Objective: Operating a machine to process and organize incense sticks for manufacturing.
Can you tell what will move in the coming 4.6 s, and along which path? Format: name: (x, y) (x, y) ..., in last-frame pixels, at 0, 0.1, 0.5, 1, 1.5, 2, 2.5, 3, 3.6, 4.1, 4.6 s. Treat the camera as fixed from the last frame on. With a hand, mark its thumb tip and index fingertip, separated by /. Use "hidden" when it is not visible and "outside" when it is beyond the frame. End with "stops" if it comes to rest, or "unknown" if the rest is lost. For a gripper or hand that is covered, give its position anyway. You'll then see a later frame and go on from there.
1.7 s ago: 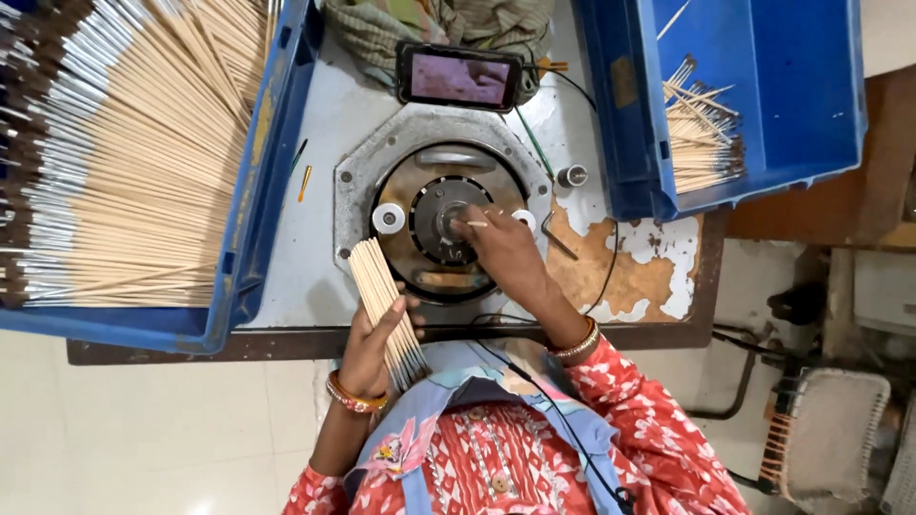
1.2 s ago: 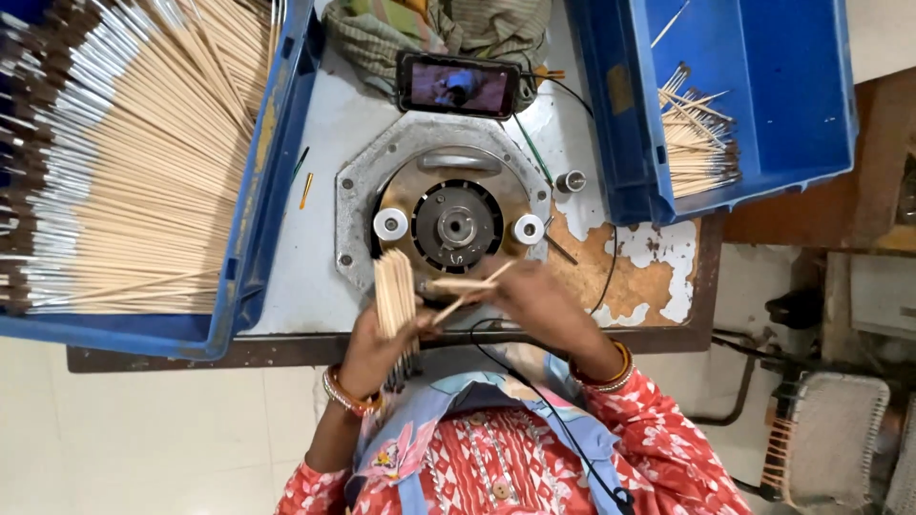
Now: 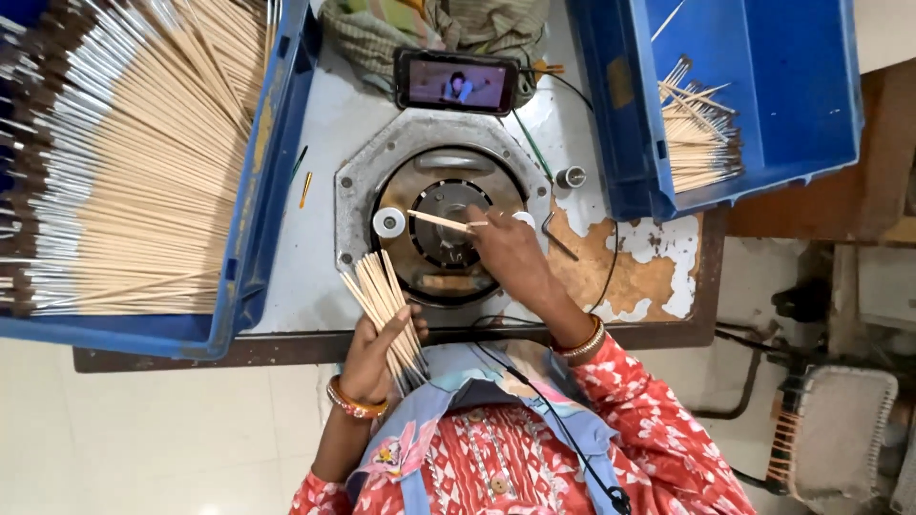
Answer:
small bunch of wooden-handled brushes: (447, 222) (446, 221) (462, 263) (447, 224) (456, 216) (419, 291) (448, 224) (482, 264) (444, 268) (449, 233) (468, 272)
right hand: (472, 234)/(467, 218) (468, 229)/(460, 213) (477, 278)/(467, 269) (466, 233)/(454, 220) (499, 230)/(486, 205) (449, 287)/(440, 268) (472, 234)/(470, 215) (499, 274)/(481, 255) (449, 277)/(443, 258) (475, 239)/(468, 212) (482, 282)/(471, 271)

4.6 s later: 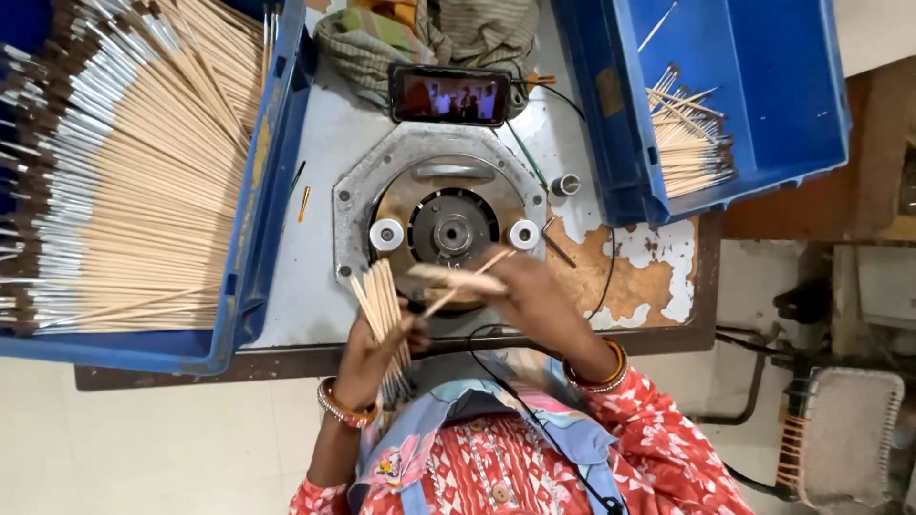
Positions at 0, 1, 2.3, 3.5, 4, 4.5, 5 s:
small bunch of wooden-handled brushes: (467, 280) (446, 239) (429, 316) (448, 240) (465, 279) (452, 240) (449, 236)
left hand: (406, 322)/(404, 304) (400, 317)/(388, 288) (420, 335)/(424, 318) (396, 319)/(394, 300) (411, 318)/(411, 299) (401, 325)/(401, 306) (403, 318)/(399, 295)
right hand: (481, 290)/(470, 279) (479, 245)/(470, 222) (455, 312)/(441, 292) (473, 245)/(467, 224) (472, 291)/(469, 270) (466, 252)/(460, 230) (484, 246)/(473, 220)

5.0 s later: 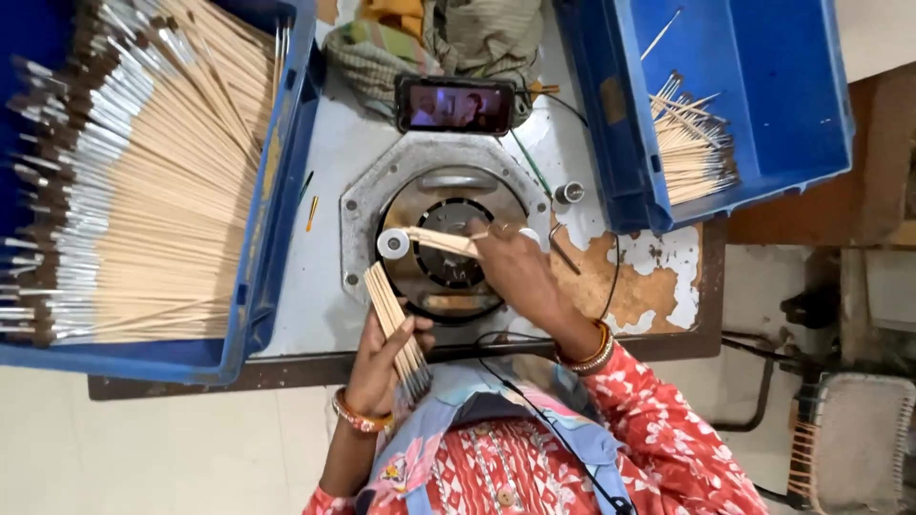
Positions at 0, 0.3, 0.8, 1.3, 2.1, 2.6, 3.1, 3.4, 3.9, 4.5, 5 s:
bundle of wooden-handled brushes: (396, 326) (389, 328) (397, 331) (399, 324) (400, 323) (401, 316) (413, 326) (379, 316) (385, 326) (383, 315) (388, 325)
small bunch of wooden-handled brushes: (452, 243) (454, 249) (450, 248) (434, 323) (434, 321) (430, 328) (499, 256) (573, 210) (461, 241) (558, 277) (466, 253)
left hand: (407, 324)/(403, 301) (406, 328)/(407, 315) (408, 330)/(409, 316) (423, 342)/(424, 325) (420, 342)/(424, 324) (418, 340)/(419, 323) (430, 338)/(438, 337) (399, 320)/(404, 321) (398, 331)/(403, 316) (403, 323)/(401, 308) (412, 337)/(408, 321)
right hand: (487, 253)/(475, 227) (469, 256)/(460, 236) (487, 252)/(474, 231) (457, 323)/(444, 299) (458, 317)/(443, 296) (439, 347)/(436, 318) (475, 290)/(468, 272) (539, 233)/(537, 224) (479, 250)/(473, 227) (519, 270)/(511, 262) (474, 264)/(473, 250)

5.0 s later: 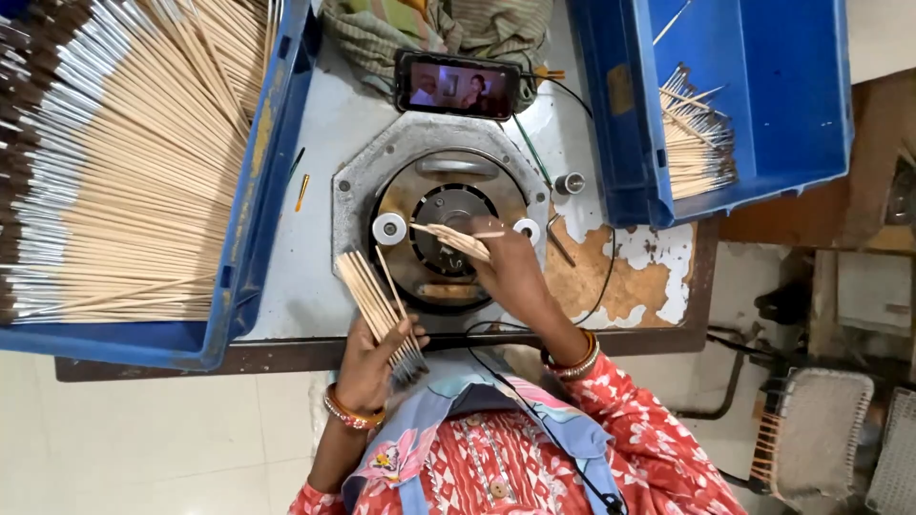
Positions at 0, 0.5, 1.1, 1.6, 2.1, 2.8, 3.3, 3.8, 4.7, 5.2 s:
bundle of wooden-handled brushes: (379, 312) (418, 313) (378, 314) (375, 308) (377, 307) (379, 312) (383, 313) (387, 311) (396, 330) (407, 319)
small bunch of wooden-handled brushes: (464, 242) (443, 316) (454, 237) (461, 230) (446, 289) (463, 248) (450, 240) (481, 251) (475, 264) (501, 267)
left hand: (404, 325)/(399, 308) (430, 343)/(436, 317) (398, 326)/(400, 303) (394, 308)/(391, 291) (410, 328)/(410, 316) (405, 327)/(402, 314) (401, 319)/(394, 296) (417, 318)/(426, 312) (438, 340)/(440, 324) (440, 331)/(443, 325)
right hand: (471, 253)/(471, 239) (460, 323)/(447, 304) (474, 250)/(464, 224) (499, 238)/(487, 222) (446, 299)/(436, 271) (471, 260)/(466, 238) (485, 247)/(472, 219) (458, 277)/(468, 277) (452, 293)/(457, 271) (470, 276)/(465, 266)

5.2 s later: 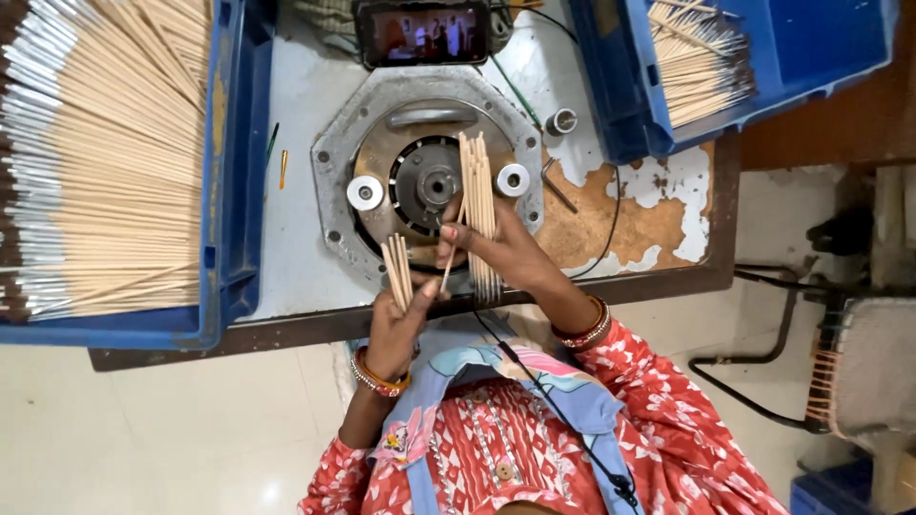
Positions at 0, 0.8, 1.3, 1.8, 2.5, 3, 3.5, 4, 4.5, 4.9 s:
bundle of wooden-handled brushes: (401, 283) (318, 309) hidden hidden hidden hidden hidden hidden hidden hidden
small bunch of wooden-handled brushes: (481, 217) (672, 62) hidden hidden hidden hidden hidden hidden hidden hidden
thick bundle of wooden-handled brushes: hidden hidden hidden (138, 250) (80, 250) (98, 261) (147, 239) (400, 310) (399, 296) (359, 306)
a few wooden-handled brushes: hidden hidden hidden hidden hidden hidden hidden hidden (433, 263) (509, 203)
left hand: (435, 291)/(439, 286) (336, 288)/(358, 283) (110, 278)/(63, 202) (156, 225)/(152, 204) (125, 257)/(93, 219) (130, 228)/(81, 232) (152, 210)/(132, 194) (417, 288)/(411, 266) (426, 296)/(418, 268) (350, 274)/(357, 265)
right hand: (448, 230)/(446, 220) (675, 113)/(671, 100) (606, 93)/(647, 77) (621, 95)/(664, 70) (611, 112)/(649, 83) (605, 110)/(644, 84) (534, 128)/(548, 97) (358, 273)/(336, 252) (433, 282)/(447, 262) (524, 203)/(511, 205)

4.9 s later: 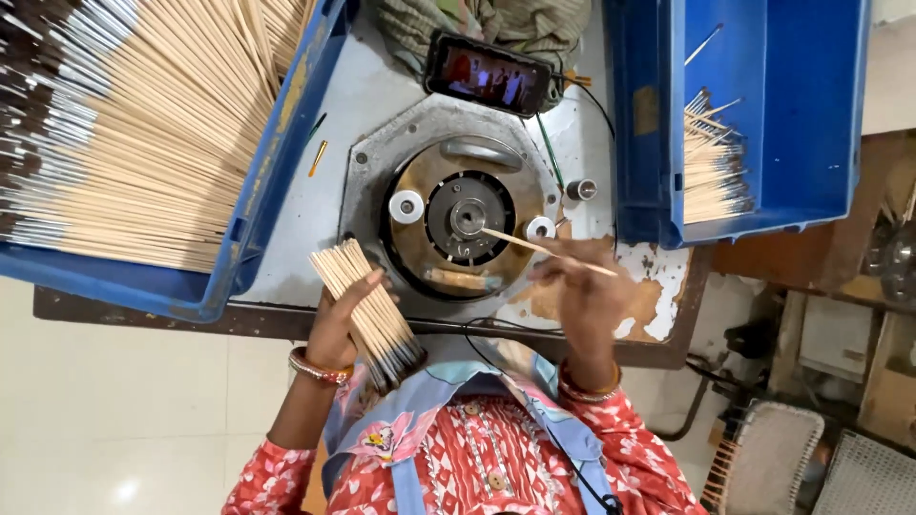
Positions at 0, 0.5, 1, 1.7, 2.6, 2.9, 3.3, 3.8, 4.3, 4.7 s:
thick bundle of wooden-handled brushes: (366, 312) (384, 317) (383, 317) (412, 317) (401, 314) (423, 321) (423, 326) (405, 319) (434, 322) (390, 310)
a few wooden-handled brushes: (555, 253) (528, 215) (479, 215) (446, 295) (546, 227) (522, 236) (512, 243) (518, 269) (465, 304) (620, 224)
left hand: (367, 278)/(374, 271) (405, 300)/(396, 281) (403, 304)/(396, 283) (439, 332)/(441, 295) (419, 306)/(409, 283) (444, 316)/(439, 288) (448, 329)/(442, 294) (427, 310)/(418, 288) (459, 330)/(460, 300) (416, 297)/(410, 278)
right hand: (572, 257)/(554, 254) (494, 247)/(485, 242) (496, 235)/(496, 223) (464, 314)/(457, 297) (525, 247)/(511, 260) (506, 251)/(498, 269) (498, 262)/(486, 275) (496, 272)/(489, 285) (471, 315)/(468, 293) (592, 223)/(579, 224)

